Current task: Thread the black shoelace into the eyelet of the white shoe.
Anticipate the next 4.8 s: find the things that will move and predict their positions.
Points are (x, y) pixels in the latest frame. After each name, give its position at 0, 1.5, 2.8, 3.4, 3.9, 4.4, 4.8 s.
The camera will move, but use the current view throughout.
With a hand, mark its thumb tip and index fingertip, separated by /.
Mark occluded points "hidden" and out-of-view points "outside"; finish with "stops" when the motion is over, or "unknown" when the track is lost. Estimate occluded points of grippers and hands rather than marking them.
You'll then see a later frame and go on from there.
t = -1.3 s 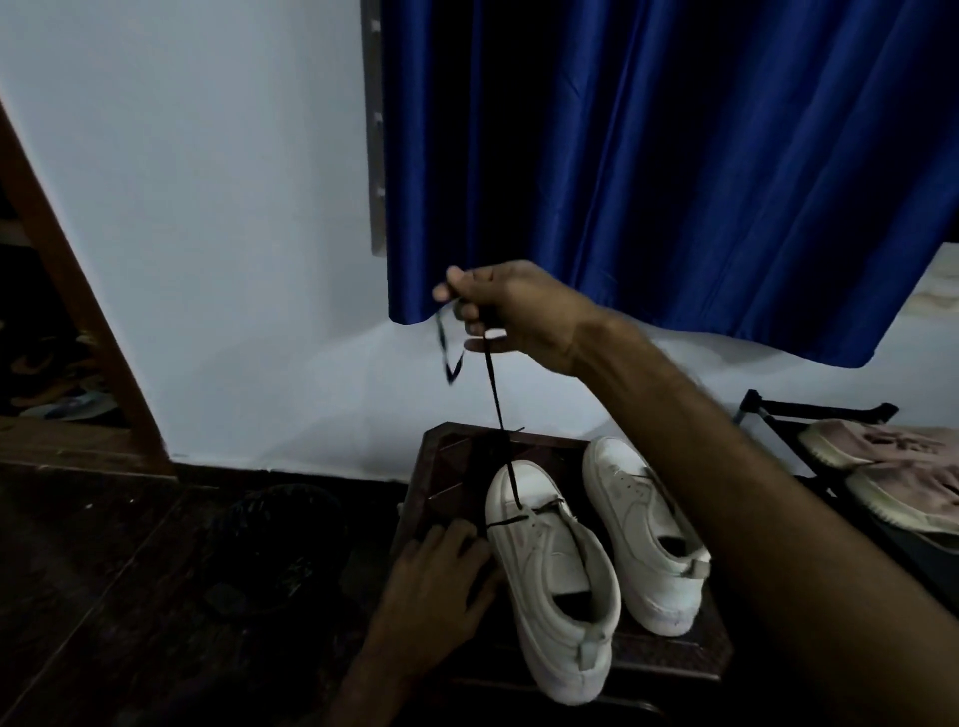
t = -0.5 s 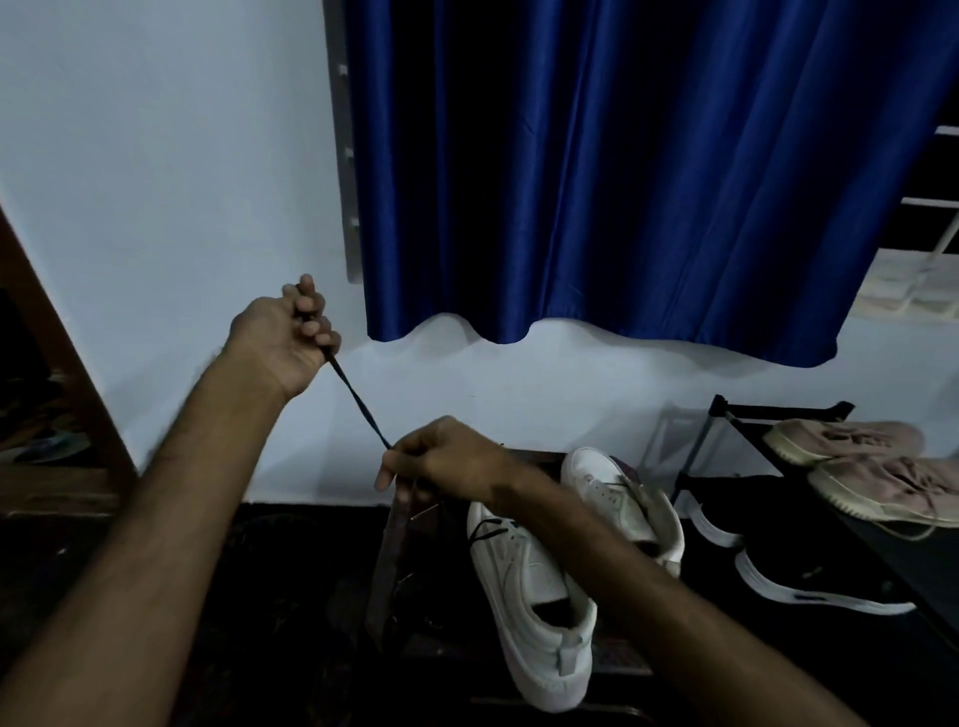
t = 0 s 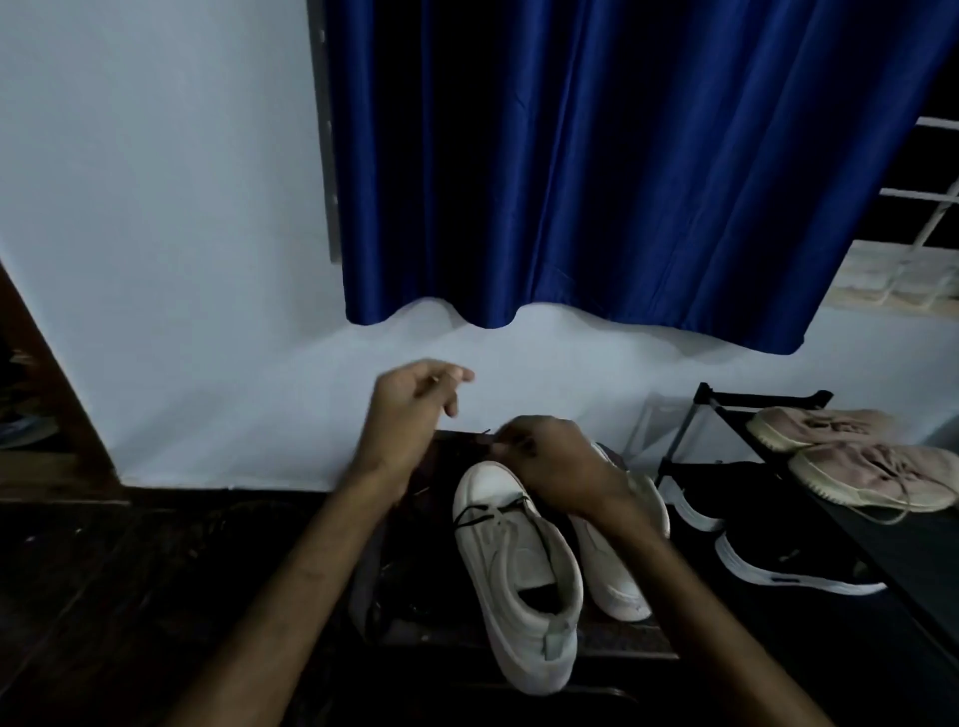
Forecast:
black shoelace: (482, 513) (525, 499) (525, 507) (538, 523) (542, 530) (532, 533) (524, 527)
white sneaker: (518, 573) (525, 592) (480, 570) (490, 570) stops
left hand: (453, 372)/(472, 377) (541, 515)/(523, 498) (507, 509)/(501, 489) (537, 511)/(528, 491) (525, 534)/(526, 500) (524, 532)/(527, 498) (528, 530)/(520, 474)
right hand: (491, 451)/(493, 450) (546, 509)/(543, 524) (529, 515)/(534, 520) (543, 527)/(544, 537) (561, 533)/(562, 545) (562, 572)/(571, 570) (565, 591)/(558, 580)

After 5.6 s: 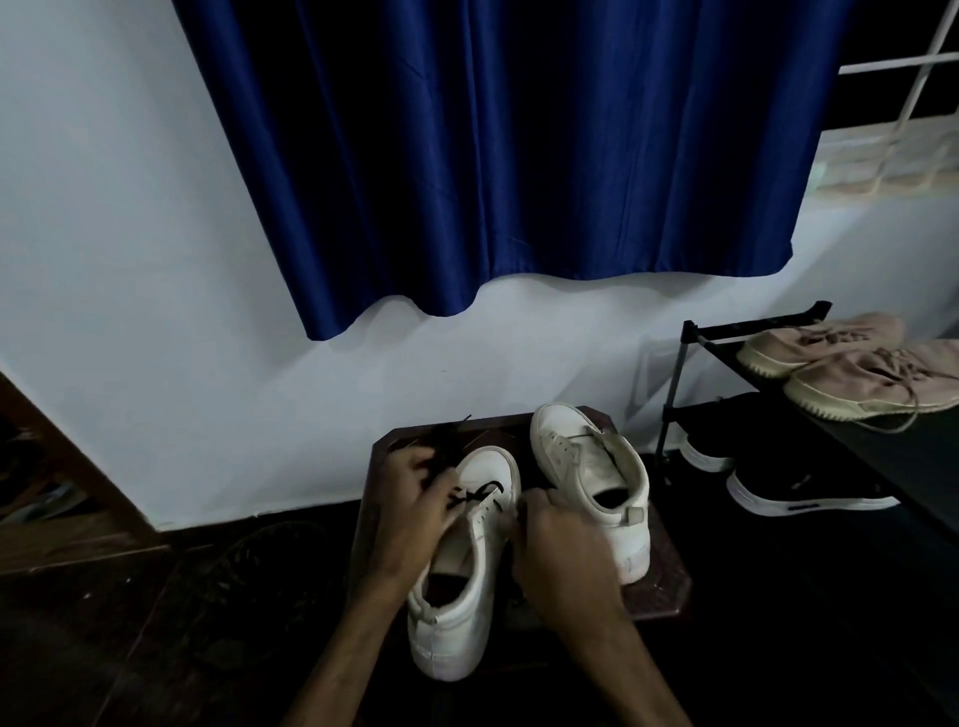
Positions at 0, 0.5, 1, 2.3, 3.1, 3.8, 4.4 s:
black shoelace: (485, 493) (478, 495) (474, 496) (489, 497) (489, 458) (536, 348) (513, 450)
left hand: (453, 476)/(433, 457) (446, 503)/(427, 498) (433, 511)/(437, 519) (431, 501)/(446, 500) (440, 418)/(454, 418) (411, 387)/(441, 391) (474, 429)/(451, 430)
right hand: (503, 506)/(519, 502) (538, 529)/(533, 518) (513, 516)/(519, 513) (536, 555)/(529, 524) (504, 387)/(490, 365) (584, 330)/(566, 318) (487, 411)/(491, 425)

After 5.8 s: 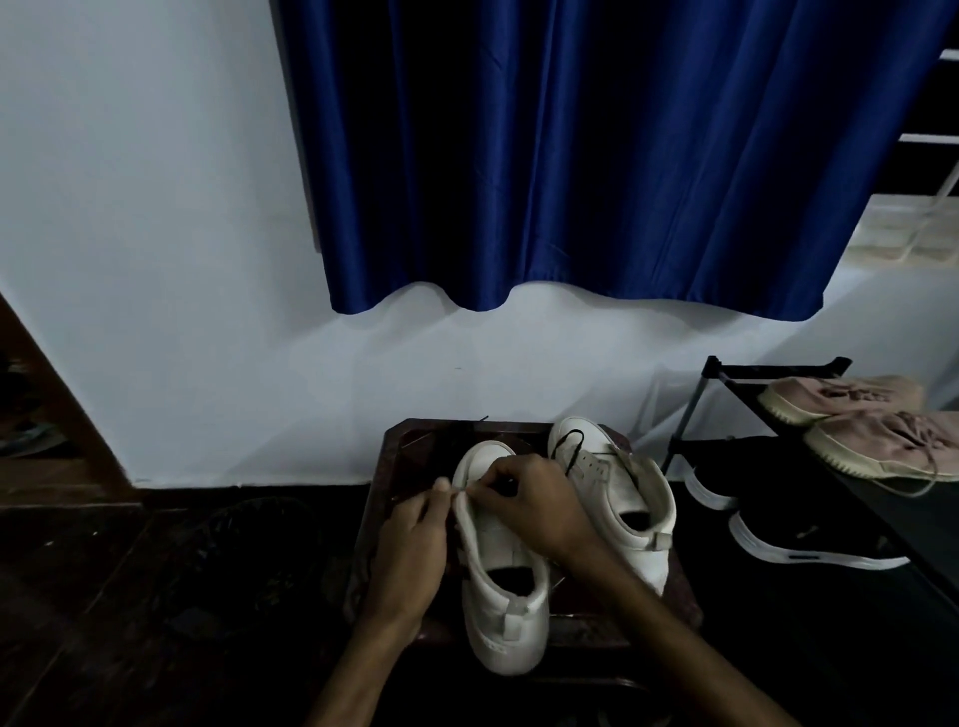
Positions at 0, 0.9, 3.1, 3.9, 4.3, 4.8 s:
black shoelace: (569, 450) (451, 512) (488, 503) (456, 471) (468, 500) (520, 482)
left hand: (447, 483)/(476, 496) (354, 532)/(370, 521) (409, 685)/outside (409, 510)/(420, 497) (450, 412)/(460, 412) (537, 483)/(525, 492)
right hand: (469, 485)/(479, 496) (507, 522)/(514, 478) (357, 538)/(346, 532) (477, 378)/(465, 375) (462, 433)/(459, 437) (549, 482)/(559, 500)

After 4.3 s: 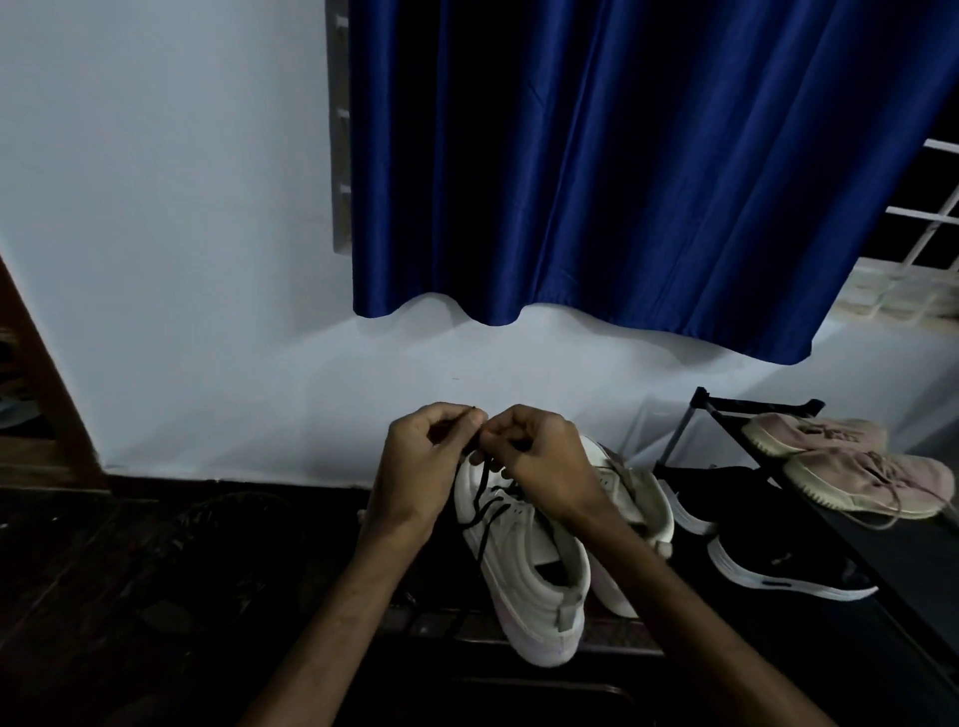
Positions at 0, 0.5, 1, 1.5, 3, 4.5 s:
black shoelace: (485, 498) (529, 487) (539, 492) (527, 483) (529, 493) (522, 492)
white sneaker: (524, 558) (531, 559) (537, 562) (539, 562) (483, 554) (511, 548)
left hand: (475, 412)/(484, 413) (545, 489)/(534, 497) (529, 501)/(538, 500) (523, 490)/(515, 474) (517, 501)/(520, 483) (521, 523)/(509, 505)
right hand: (484, 433)/(481, 437) (558, 489)/(565, 508) (566, 488)/(566, 503) (568, 489)/(568, 498) (521, 529)/(525, 522) (522, 503)/(531, 510)

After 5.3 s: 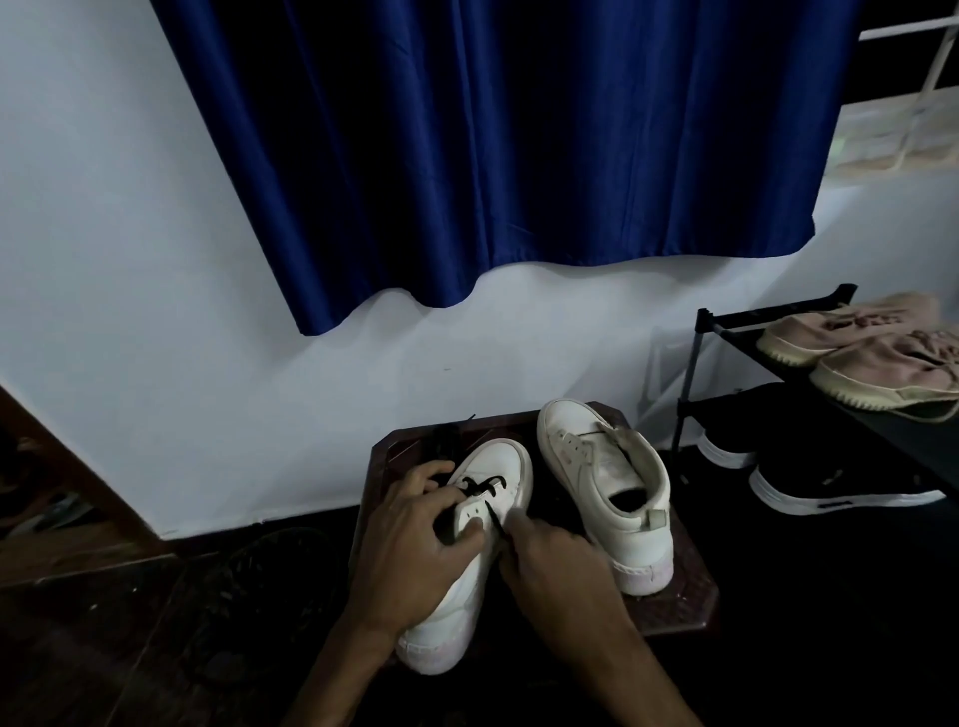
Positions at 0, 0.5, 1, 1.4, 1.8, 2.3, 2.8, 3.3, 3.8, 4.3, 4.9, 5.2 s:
black shoelace: (482, 489) (477, 486) (478, 487) (476, 487) (476, 490) (471, 483) (465, 487) (499, 477) (530, 482) (526, 481) (484, 459) (457, 480)
white sneaker: (462, 559) (456, 559) (457, 560) (459, 558) (465, 560) (468, 557) (478, 558) stops
left hand: (479, 527)/(475, 512) (476, 525)/(474, 511) (479, 526)/(475, 513) (419, 481)/(430, 488) (430, 490)/(429, 526) (393, 499)/(415, 507) (353, 433)/(360, 435) (410, 483)/(413, 478) (442, 485)/(421, 478) (443, 493)/(448, 503) (443, 498)/(454, 514) (444, 501)/(458, 467)
right hand: (506, 538)/(503, 523) (495, 509)/(500, 500) (486, 508)/(492, 503) (489, 516)/(498, 517) (507, 497)/(519, 491) (509, 484)/(518, 479) (549, 318)/(528, 295) (561, 211)/(565, 149) (529, 346)/(526, 343) (518, 383)/(496, 390) (458, 486)/(451, 461) (459, 471)/(455, 446)

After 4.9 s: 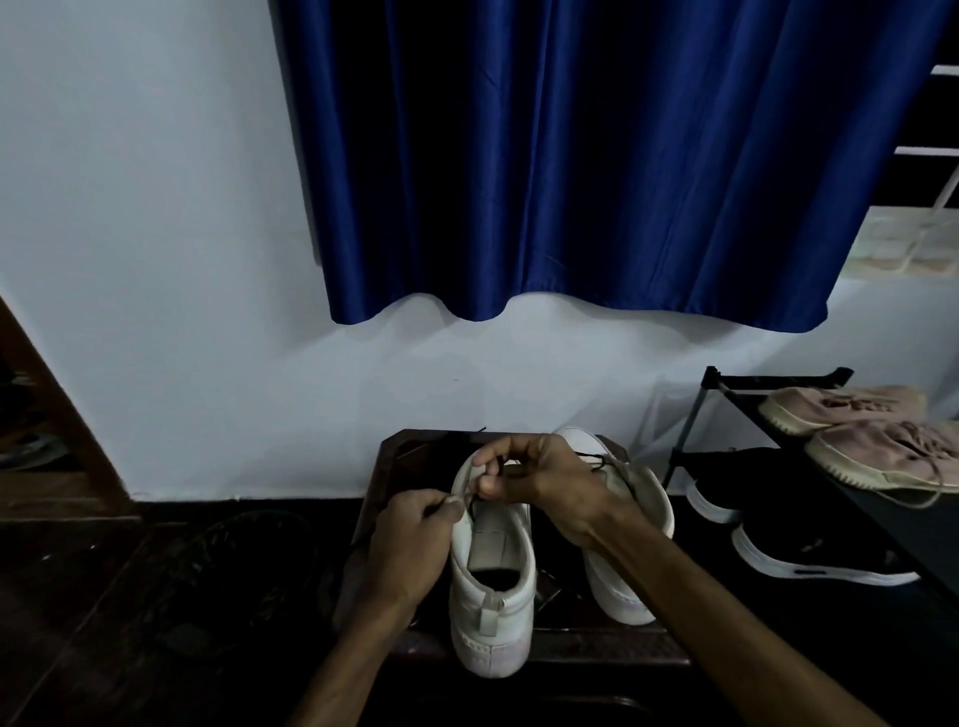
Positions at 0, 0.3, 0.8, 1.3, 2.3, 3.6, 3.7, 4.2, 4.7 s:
black shoelace: (509, 469) (478, 485) (484, 485) (485, 491) (472, 500) (466, 514) (441, 511) (464, 515) (456, 528)
left hand: (465, 499)/(470, 517) (465, 503)/(481, 473) (477, 488)/(476, 498) (463, 503)/(472, 508) (455, 503)/(470, 507) (441, 535)/(441, 543) (338, 530)/(347, 520) (362, 539)/(356, 570) (444, 596)/(413, 635)
right hand: (480, 491)/(477, 466) (483, 476)/(481, 453) (484, 496)/(476, 480) (491, 498)/(488, 495) (480, 505)/(482, 510) (496, 534)/(523, 513) (497, 533)/(520, 515) (503, 531)/(526, 512) (442, 469)/(446, 470)

